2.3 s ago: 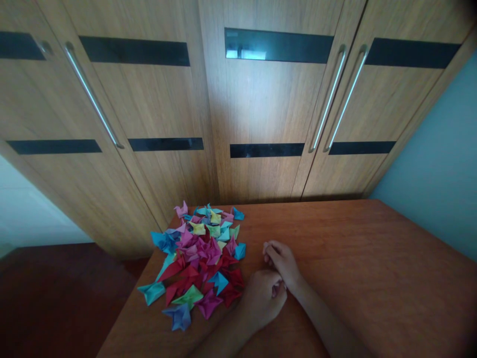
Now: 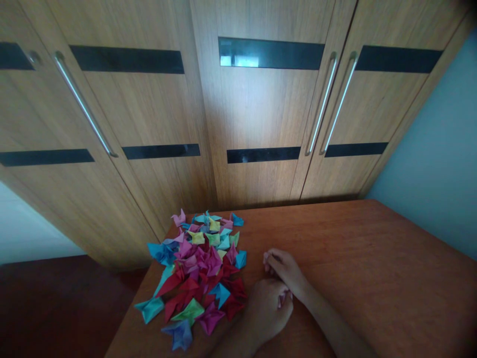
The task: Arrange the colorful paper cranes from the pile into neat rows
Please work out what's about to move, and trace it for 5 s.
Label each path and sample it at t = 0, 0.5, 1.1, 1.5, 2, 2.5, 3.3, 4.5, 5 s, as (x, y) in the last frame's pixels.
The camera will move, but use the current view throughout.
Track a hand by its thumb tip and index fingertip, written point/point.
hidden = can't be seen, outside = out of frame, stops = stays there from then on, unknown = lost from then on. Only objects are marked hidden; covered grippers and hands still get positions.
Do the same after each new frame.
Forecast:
magenta paper crane: (210, 317) (210, 317) (210, 317) (210, 317) (210, 317) (210, 317) (210, 317) (212, 330) (222, 288)
left hand: (288, 297)/(292, 306) (288, 296)/(290, 306) (288, 297)/(290, 306) (288, 296)/(289, 306) (287, 296)/(290, 306) (288, 298)/(290, 307) (185, 343)/(194, 325) (196, 349)/(202, 335) (212, 303)/(213, 296)

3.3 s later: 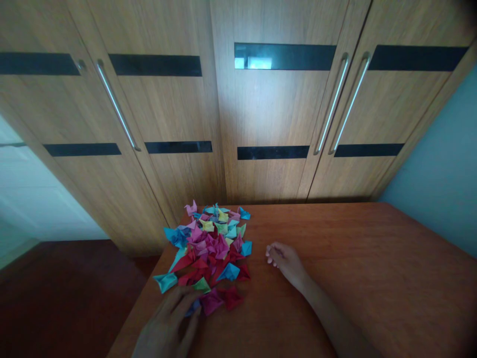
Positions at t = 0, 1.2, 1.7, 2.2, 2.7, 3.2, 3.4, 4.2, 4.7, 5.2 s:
magenta paper crane: (211, 301) (218, 302) (228, 266) (262, 211) (265, 210) stops
red paper crane: (232, 297) (232, 297) (232, 297) (232, 297) (232, 297) (232, 297) (232, 297) (232, 297) (232, 297) (241, 297)
left hand: (195, 308)/(203, 296) (205, 313)/(209, 305) (219, 276)/(220, 272) (261, 214)/(260, 218) (264, 209)/(263, 213) (265, 208)/(263, 211) (267, 208)/(264, 211) (244, 235)/(248, 228) (235, 324)/(238, 296) (233, 313)/(239, 313)
right hand: (268, 246)/(267, 257) (268, 247)/(267, 258) (268, 247)/(267, 258) (269, 244)/(267, 255) (269, 244)/(267, 255) (269, 243)/(267, 255) (269, 243)/(268, 254) (269, 245)/(268, 256) (265, 261)/(260, 264) (265, 257)/(261, 262)

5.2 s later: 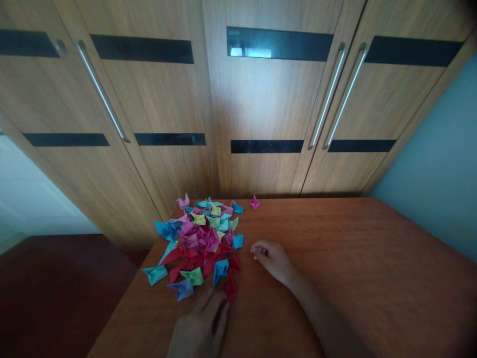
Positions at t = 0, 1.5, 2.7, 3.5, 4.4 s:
red paper crane: (230, 288) (264, 215) hidden (267, 201) (267, 201)
left hand: (222, 304)/(228, 303) (258, 219)/(262, 221) (266, 202)/(269, 204) (242, 196)/(241, 198) (242, 206)/(242, 207)
right hand: (256, 250)/(252, 254) (271, 230)/(265, 234) (266, 235)/(259, 239) stops

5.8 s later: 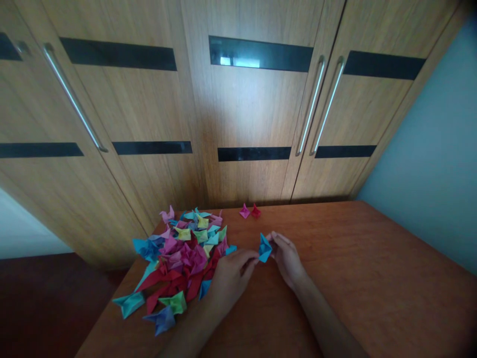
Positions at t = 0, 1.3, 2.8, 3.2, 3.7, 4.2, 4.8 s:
blue paper crane: (265, 250) hidden (269, 212) stops
blue paper crane: (205, 287) (205, 287) (205, 287) (205, 287) (205, 287) (207, 291) (234, 284)
left hand: (255, 261)/(262, 261) (275, 217)/(272, 212) (267, 214)/(267, 216) (246, 228)/(243, 228) (195, 302)/(203, 292) (190, 307)/(201, 296) (221, 293)/(229, 290)
right hand: (274, 234)/(269, 242) (260, 247)/(258, 255) (260, 245)/(258, 255) (260, 245)/(258, 255) (259, 248)/(259, 258) (260, 248)/(258, 258) (253, 257)/(245, 258)

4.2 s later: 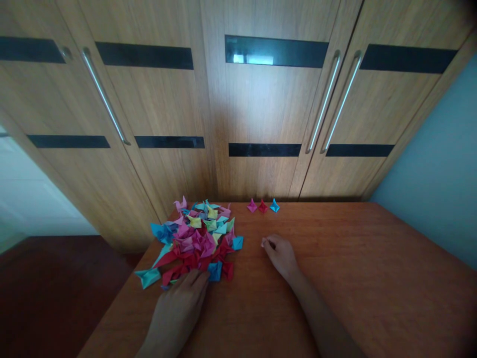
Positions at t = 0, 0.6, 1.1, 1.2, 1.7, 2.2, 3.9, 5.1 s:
blue paper crane: (215, 271) (240, 265) (252, 252) (253, 252) (265, 244) (285, 207) stops
left hand: (200, 284)/(209, 277) (228, 272)/(234, 271) (242, 256)/(247, 249) (242, 254)/(247, 249) (257, 248)/(262, 248) (282, 206)/(284, 210) (278, 202)/(281, 205) (172, 302)/(178, 291)
right hand: (265, 239)/(263, 248) (258, 244)/(250, 246) (260, 244)/(257, 249) (261, 240)/(258, 248) (270, 233)/(265, 238) (277, 231)/(272, 238) (274, 232)/(269, 239) (271, 236)/(268, 244)

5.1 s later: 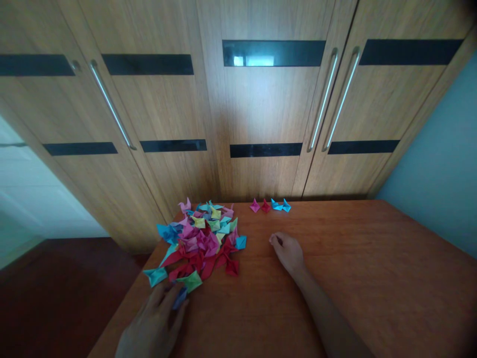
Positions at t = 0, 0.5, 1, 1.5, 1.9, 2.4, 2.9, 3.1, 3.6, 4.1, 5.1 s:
lavender paper crane: (180, 296) (189, 287) (182, 286) (216, 260) (254, 244) (306, 213) (297, 206) stops
left hand: (178, 299)/(184, 289) (186, 296)/(190, 282) (168, 306)/(173, 295) (206, 266)/(208, 257) (245, 242)/(252, 238) (274, 285)/(287, 284) (273, 288)/(285, 287) stops
right hand: (274, 236)/(271, 243) (274, 236)/(271, 244) (273, 237)/(270, 245) (260, 244)/(256, 249) (260, 247)/(259, 245) (306, 217)/(307, 220) (298, 209)/(302, 211) (297, 208)/(301, 210) (292, 207)/(296, 207) (279, 208)/(283, 205) (279, 209)/(278, 208)

